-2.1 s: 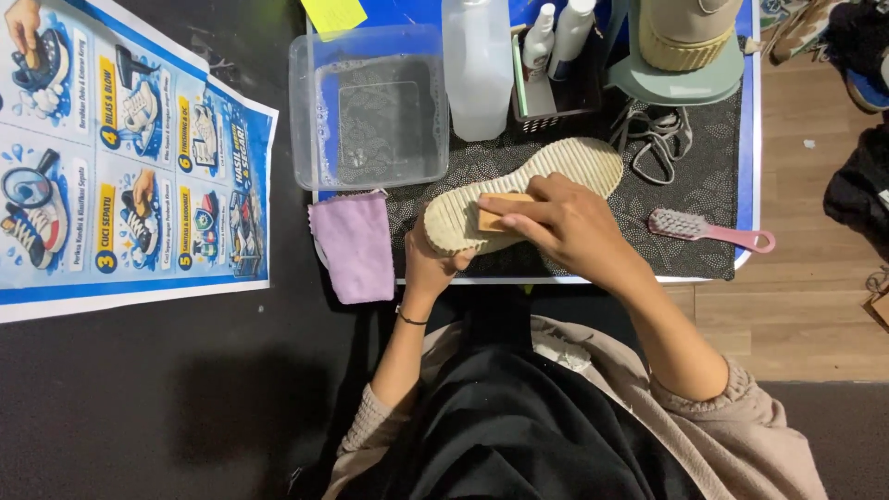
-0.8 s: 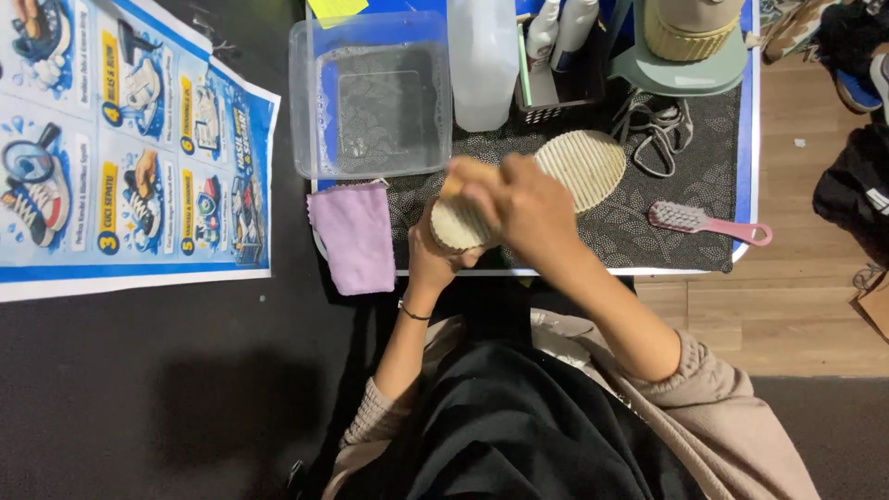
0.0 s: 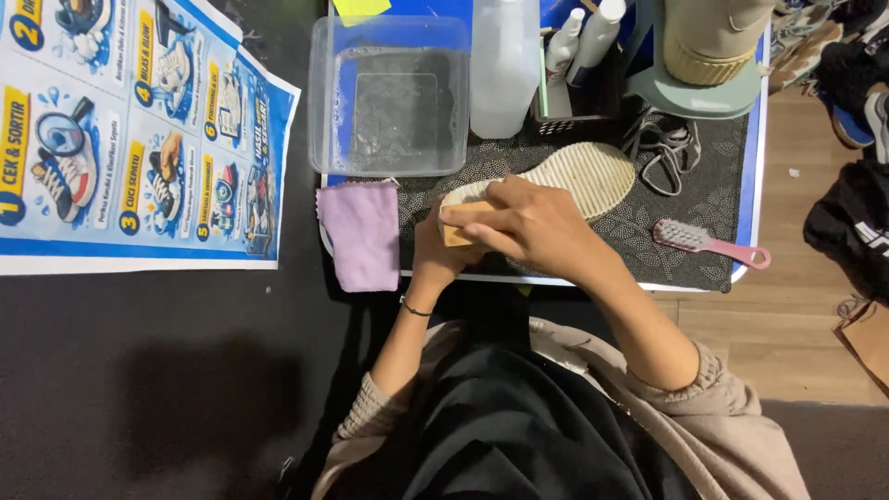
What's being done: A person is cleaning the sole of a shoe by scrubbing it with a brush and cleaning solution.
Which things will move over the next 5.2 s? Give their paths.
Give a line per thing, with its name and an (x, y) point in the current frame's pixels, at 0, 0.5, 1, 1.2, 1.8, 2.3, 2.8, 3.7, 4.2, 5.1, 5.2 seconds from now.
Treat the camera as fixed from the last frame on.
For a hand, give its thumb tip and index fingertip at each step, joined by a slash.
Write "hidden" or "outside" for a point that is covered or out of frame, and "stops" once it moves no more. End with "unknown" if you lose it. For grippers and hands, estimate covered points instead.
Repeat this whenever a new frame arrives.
small wooden scrub brush: (468, 224) (456, 187) (471, 215) (480, 186) (497, 180) (502, 198) (509, 208) (521, 199) (526, 179) (534, 164) (540, 175)
left hand: (480, 256)/(464, 211) (490, 254)/(464, 221) (490, 249)/(456, 201) (500, 243)/(462, 198) (493, 254)/(465, 203) (493, 254)/(463, 201) (490, 252)/(461, 200) (496, 243)/(464, 199) (500, 251)/(466, 202) stops
right hand: (463, 233)/(482, 237) (449, 192)/(462, 196) (472, 230)/(488, 224) (467, 205)/(489, 205) (481, 196)/(486, 162) (496, 217)/(483, 189) (504, 226)/(497, 204) (512, 214)/(517, 199) (511, 192)/(513, 174) (520, 185)/(521, 159) (530, 193)/(527, 169)

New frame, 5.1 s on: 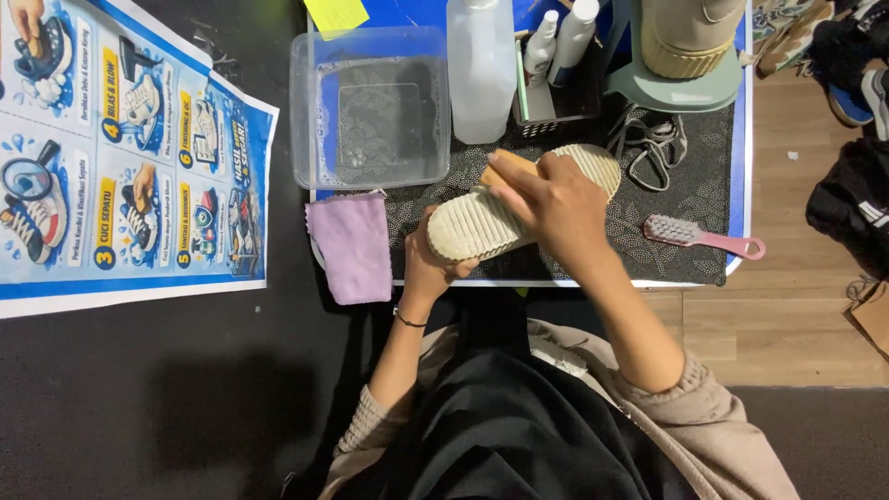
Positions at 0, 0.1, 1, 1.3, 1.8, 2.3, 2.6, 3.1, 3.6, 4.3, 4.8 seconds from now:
cream sneaker with ribbed sole: (524, 204) (524, 205) (525, 209) (525, 210) (524, 209) (524, 214) (525, 217) (528, 216) (526, 219) (500, 223) (496, 220)
small wooden scrub brush: (511, 172) (518, 183) (539, 194) (534, 175) (543, 173) (531, 194) (543, 191) (526, 205) (601, 172) (607, 182) (536, 200)
left hand: (489, 263)/(452, 214) (485, 261)/(451, 213) (488, 269)/(453, 216) (489, 269)/(454, 214) (485, 269)/(452, 215) (492, 277)/(456, 220) (493, 280)/(460, 218) (492, 274)/(459, 215) (492, 279)/(458, 218) (463, 276)/(421, 221) (462, 266)/(415, 213)
right hand: (498, 194)/(498, 168) (510, 201)/(505, 177) (532, 207)/(528, 191) (527, 184)/(523, 170) (536, 181)/(535, 172) (520, 204)/(525, 171) (535, 204)/(541, 167) (515, 224)/(516, 194) (585, 179)/(593, 152) (596, 193)/(616, 168) (530, 222)/(539, 200)

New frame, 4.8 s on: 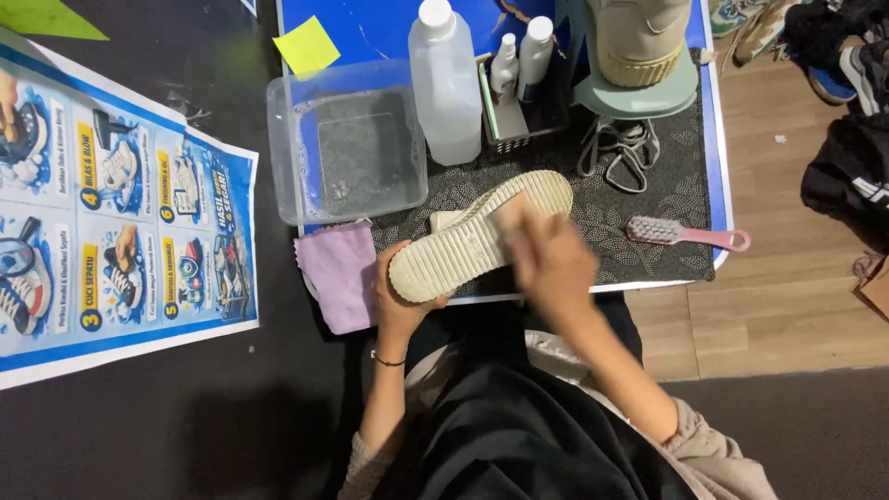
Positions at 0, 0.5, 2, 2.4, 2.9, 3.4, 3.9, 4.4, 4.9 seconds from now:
small wooden scrub brush: (517, 217) (430, 182) (365, 165) (344, 138) (349, 135) (389, 176) (402, 162) (573, 180) (543, 215)
right hand: (513, 238)/(520, 216) (433, 210)/(433, 172) (376, 169)/(373, 168) (354, 143)/(354, 138) (359, 132)/(362, 130) (396, 191)/(379, 166) (422, 187)/(401, 145) (593, 187)/(573, 153) (544, 236)/(533, 210)

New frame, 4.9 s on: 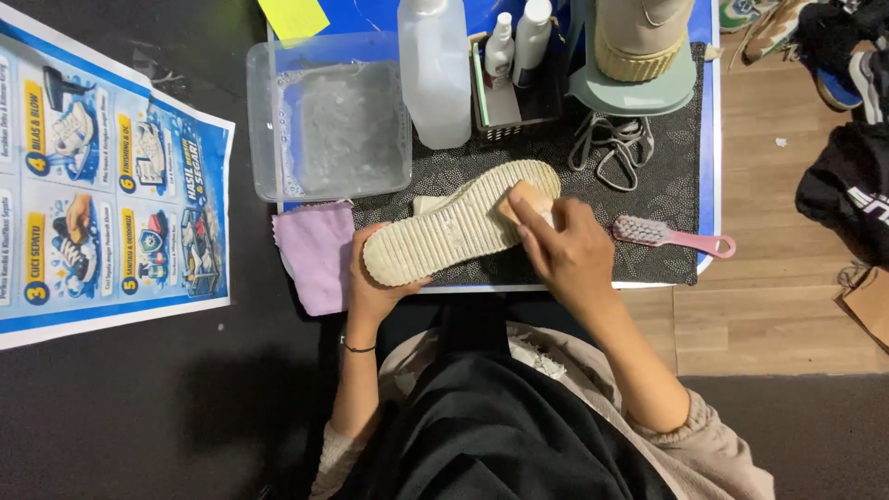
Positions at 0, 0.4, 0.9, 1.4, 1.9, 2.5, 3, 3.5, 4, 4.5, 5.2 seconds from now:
small wooden scrub brush: (526, 206) (564, 188) (519, 207) (557, 165) (501, 200) (522, 174) (542, 224) (565, 171) (519, 198) (511, 209) (498, 209)
right hand: (525, 228)/(516, 200) (559, 207)/(556, 183) (513, 232)/(508, 202) (550, 178)/(558, 160) (495, 225)/(487, 201) (510, 198)/(511, 183) (539, 246)/(535, 229) (557, 190)/(549, 162) (514, 219)/(507, 199) (508, 239)/(499, 208) (494, 224)/(494, 216)

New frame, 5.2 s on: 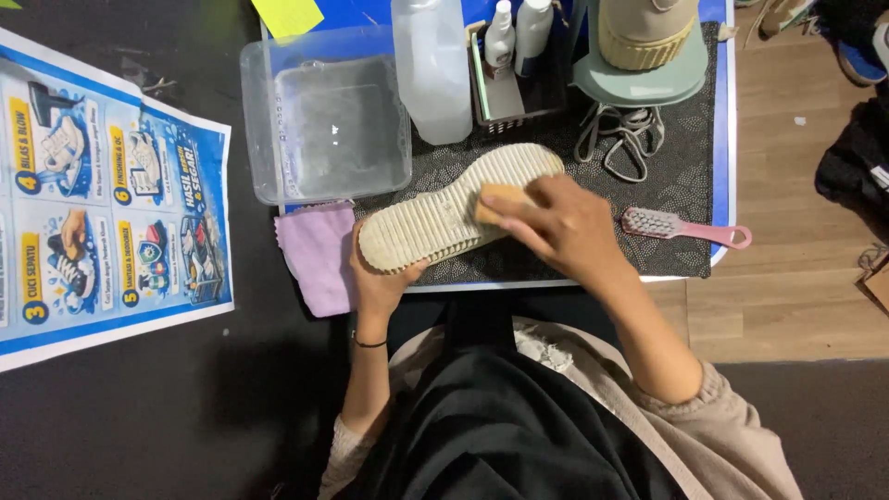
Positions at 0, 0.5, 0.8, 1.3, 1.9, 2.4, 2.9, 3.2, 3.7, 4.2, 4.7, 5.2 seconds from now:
cream sneaker with ribbed sole: (461, 210) (482, 229) (495, 235) (487, 233) (484, 231) (486, 232) (487, 233) (479, 227) (468, 211) stops
small wooden scrub brush: (506, 206) (566, 183) (568, 170) (526, 204) (505, 193) (525, 177) (521, 180) (526, 183) (455, 233) (459, 242) (494, 203) (474, 214)
left hand: (431, 259)/(379, 216) (479, 290)/(406, 249) (505, 302)/(422, 264) (497, 296)/(413, 263) (494, 293)/(412, 260) (495, 294)/(415, 257) (486, 301)/(414, 254) (457, 283)/(407, 237) (439, 266)/(384, 217) stops
right hand: (501, 222)/(502, 212) (564, 203)/(556, 175) (563, 189)/(555, 161) (533, 230)/(531, 216) (505, 216)/(507, 204) (521, 195)/(529, 192) (513, 204)/(510, 180) (512, 203)/(517, 175) (453, 262)/(436, 226) (454, 267)/(459, 252) (490, 227)/(480, 199) (466, 238)/(463, 213)

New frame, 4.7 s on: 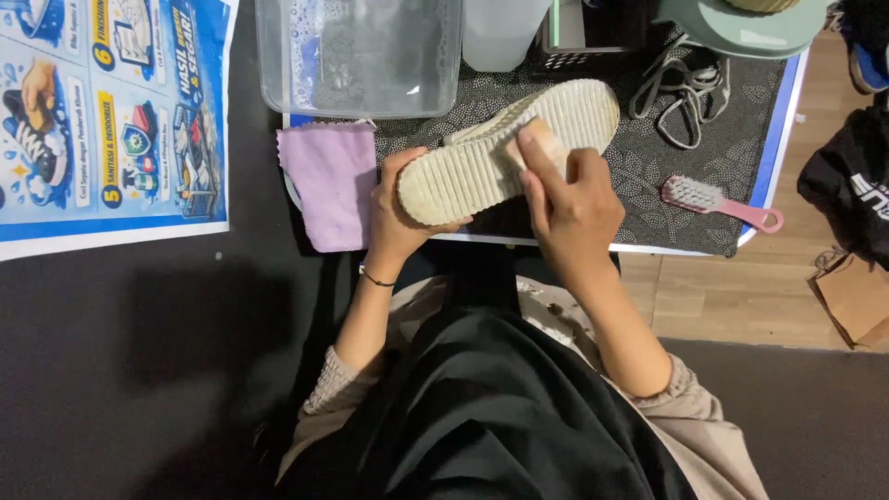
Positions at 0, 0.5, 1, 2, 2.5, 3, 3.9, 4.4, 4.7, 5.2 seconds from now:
small wooden scrub brush: (539, 149) (514, 158) (489, 163) (482, 161) (467, 177) (436, 187) (466, 140) (447, 165) (452, 139) (455, 176)
left hand: (469, 216)/(418, 148) (466, 213)/(414, 149) (461, 212)/(407, 151) (463, 200)/(413, 138) (451, 190)/(411, 144) (450, 196)/(414, 146) (452, 201)/(413, 149) (461, 201)/(412, 141) (464, 209)/(415, 146) (462, 200)/(413, 140)
right hand: (531, 175)/(523, 142) (502, 183)/(502, 156) (479, 192)/(472, 159) (482, 188)/(471, 163) (462, 204)/(452, 177) (436, 213)/(420, 186) (456, 167)/(445, 134) (442, 195)/(444, 179) (453, 160)/(440, 134) (449, 205)/(443, 171)

